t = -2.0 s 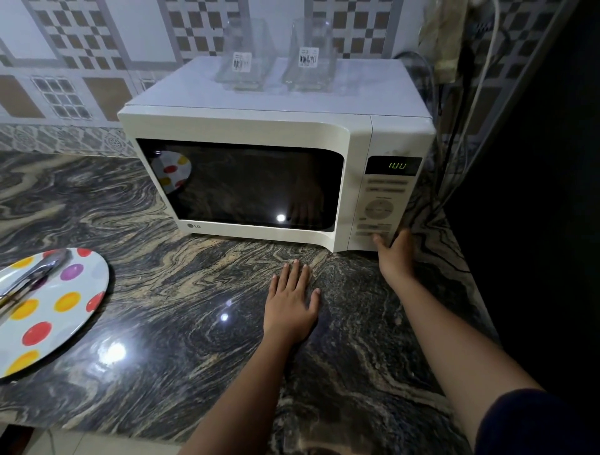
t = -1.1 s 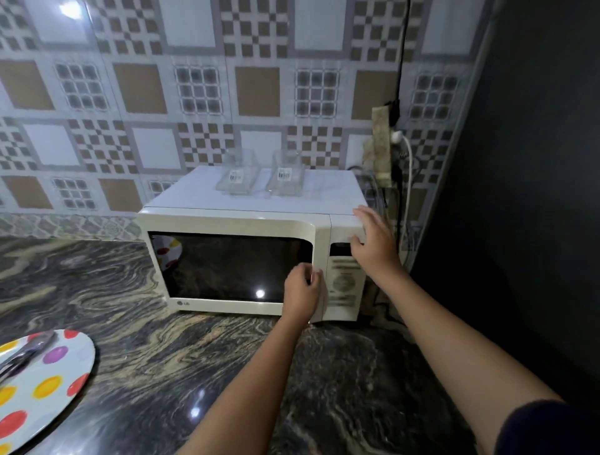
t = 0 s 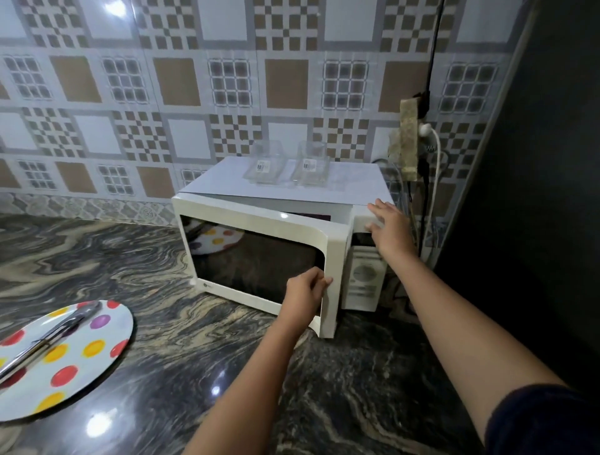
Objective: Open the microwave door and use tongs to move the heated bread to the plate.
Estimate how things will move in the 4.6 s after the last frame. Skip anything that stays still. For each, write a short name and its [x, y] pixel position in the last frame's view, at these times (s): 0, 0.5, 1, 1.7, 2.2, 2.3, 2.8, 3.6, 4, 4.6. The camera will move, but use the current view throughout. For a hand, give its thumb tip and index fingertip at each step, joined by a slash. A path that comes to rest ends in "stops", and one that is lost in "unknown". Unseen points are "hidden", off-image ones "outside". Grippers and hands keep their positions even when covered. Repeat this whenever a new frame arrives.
white microwave door with dark window: [255, 265] [240, 277] [162, 308] [107, 319] [115, 309] stops
white polka-dot plate: [58, 356] [58, 356] [58, 356] [58, 356] [58, 356] [58, 356] [62, 358] [54, 356] outside outside
left hand: [328, 277]/[320, 291] [302, 311]/[303, 322] [151, 389]/[149, 406] outside/[35, 407] outside outside [6, 341]/[11, 343] [10, 331]/[27, 315] outside outside
right hand: [375, 226]/[372, 204] [311, 255]/[302, 248] [129, 349]/[149, 314] outside outside outside [116, 345]/[123, 346] [109, 340]/[124, 328] [68, 356]/[88, 339] outside

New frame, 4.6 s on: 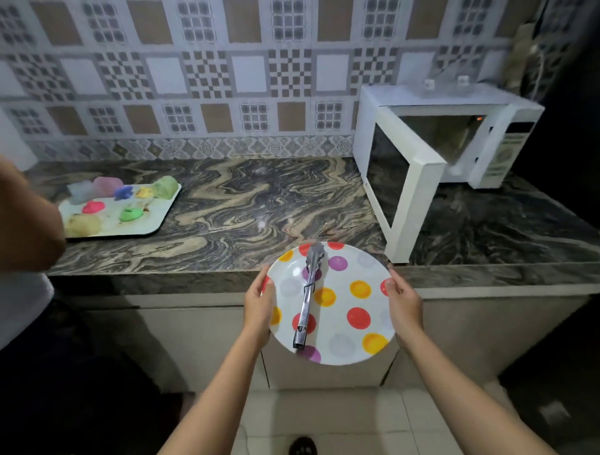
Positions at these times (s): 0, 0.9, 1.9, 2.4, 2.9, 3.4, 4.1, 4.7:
white polka-dot plate: [330, 302] [534, 332] [468, 214] [450, 217] stops
metal tongs: [308, 294] [308, 294] [308, 294] [308, 294] [308, 294] [431, 216] [437, 190] [448, 185]
left hand: [271, 280]/[273, 266] [469, 284]/[468, 272] [425, 209]/[425, 205] [416, 211]/[414, 212] [417, 213]/[417, 215] [420, 192]/[415, 197] [433, 171]/[436, 172] [434, 171]/[418, 179]
right hand: [389, 280]/[389, 269] outside [499, 201]/[499, 204] [475, 201]/[475, 206] [462, 192]/[464, 193] [440, 200]/[443, 201] [474, 196]/[487, 198] [460, 186]/[465, 190]

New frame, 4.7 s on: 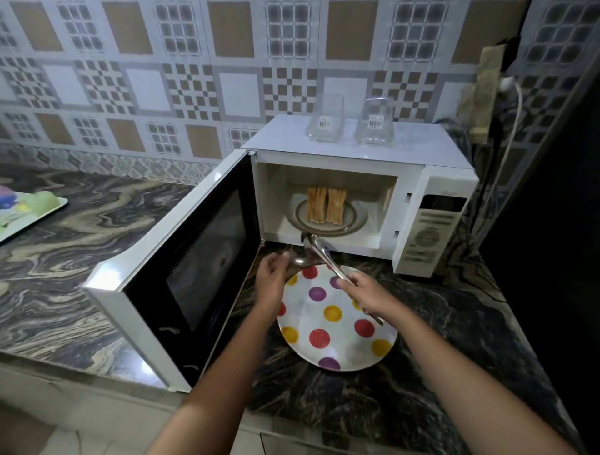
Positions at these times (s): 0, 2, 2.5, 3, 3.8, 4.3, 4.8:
metal tongs: [336, 270] [314, 214] [305, 231] [344, 311] [373, 333] [355, 260] [334, 220]
stack of bread slices: [317, 205] [315, 200] [309, 217] [348, 288] [365, 322] stops
left hand: [294, 252]/[286, 256] [274, 307]/[270, 285] [276, 322]/[275, 316] [266, 324]/[268, 300] [268, 327]/[267, 304] [272, 310]/[271, 292] [276, 300]/[274, 281]
right hand: [335, 279]/[341, 287] [310, 224]/[322, 219] [302, 244]/[316, 253] [343, 333]/[363, 338] [360, 357]/[396, 359] [344, 278]/[377, 275] [327, 235]/[347, 235]

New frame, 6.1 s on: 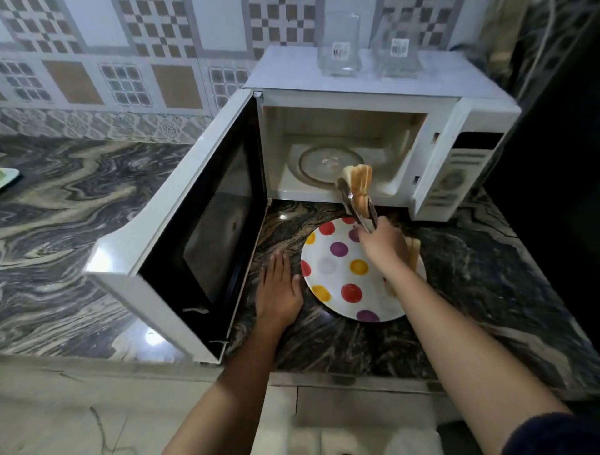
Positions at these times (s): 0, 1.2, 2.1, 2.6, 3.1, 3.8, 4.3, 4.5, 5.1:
metal tongs: [359, 208] [377, 307] [395, 230] [438, 160] [413, 137] [410, 147] [415, 164] [397, 181] [350, 241]
stack of bread slices: [359, 188] [378, 272] [383, 272] stops
left hand: [295, 272]/[282, 251] [294, 323]/[284, 294] [351, 184]/[362, 194] [366, 131]/[371, 137] [341, 132]/[346, 136] [348, 131]/[351, 136] [362, 148]/[364, 151] [357, 164]/[358, 165] [293, 249]/[292, 242]
right hand: [357, 223]/[370, 224] [368, 316]/[397, 320] [397, 245]/[385, 235] [421, 184]/[413, 177] [439, 142]/[442, 144] [415, 157]/[407, 168] [404, 175]/[403, 195] [381, 196]/[383, 209] [330, 226]/[331, 238]

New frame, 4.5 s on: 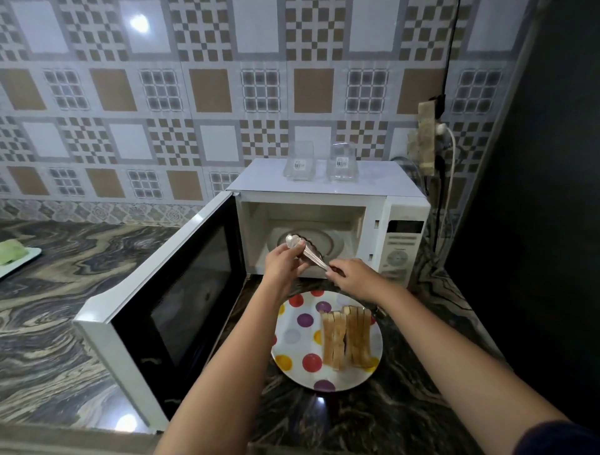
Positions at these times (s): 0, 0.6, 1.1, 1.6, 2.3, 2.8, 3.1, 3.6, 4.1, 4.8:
white polka-dot plate: [324, 340] [324, 340] [324, 340] [324, 340] [324, 340] [322, 339] [323, 340] [329, 339] [328, 360] outside
metal tongs: [317, 258] [294, 307] [295, 336] [295, 334] [301, 334] stops
left hand: [306, 245]/[306, 246] [257, 317]/[259, 312] [258, 349]/[253, 331] [257, 349]/[253, 331] [267, 337]/[264, 331] [271, 332]/[260, 317] [270, 333]/[269, 327] [279, 328]/[279, 319] [272, 354]/[268, 338] outside
right hand: [324, 270]/[327, 281] [290, 296]/[290, 307] [292, 321]/[299, 318] [301, 311]/[302, 301] [368, 290]/[367, 292] [377, 335]/[375, 336] [378, 333]/[377, 334] [387, 331]/[384, 325] [385, 337]/[381, 327] outside/[343, 434]

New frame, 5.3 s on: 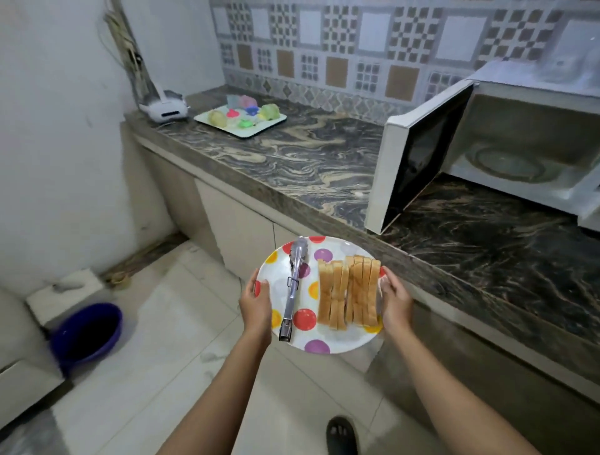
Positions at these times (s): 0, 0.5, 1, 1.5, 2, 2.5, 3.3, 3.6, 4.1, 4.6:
white microwave door with dark window: [420, 150] [420, 150] [420, 150] [420, 150] [420, 150] [420, 150] [394, 141] [414, 153] [456, 164] [502, 164]
white polka-dot plate: [321, 294] [265, 213] [281, 166] [310, 166] [314, 168] [312, 167] hidden hidden hidden hidden
left hand: [264, 283]/[263, 269] [220, 213]/[218, 204] [249, 163]/[250, 159] [286, 154]/[290, 151] [293, 157]/[295, 156] [283, 163]/[290, 162] [352, 110]/[364, 107] [412, 96]/[427, 95] [487, 118]/[504, 118] [585, 122]/[596, 114]
right hand: [383, 278]/[382, 267] [311, 196]/[310, 190] [321, 160]/[322, 157] [348, 175]/[347, 178] [353, 179]/[349, 180] [347, 182]/[346, 182] [363, 102]/[370, 89] [386, 116]/[408, 108] [473, 143]/[497, 138] outside

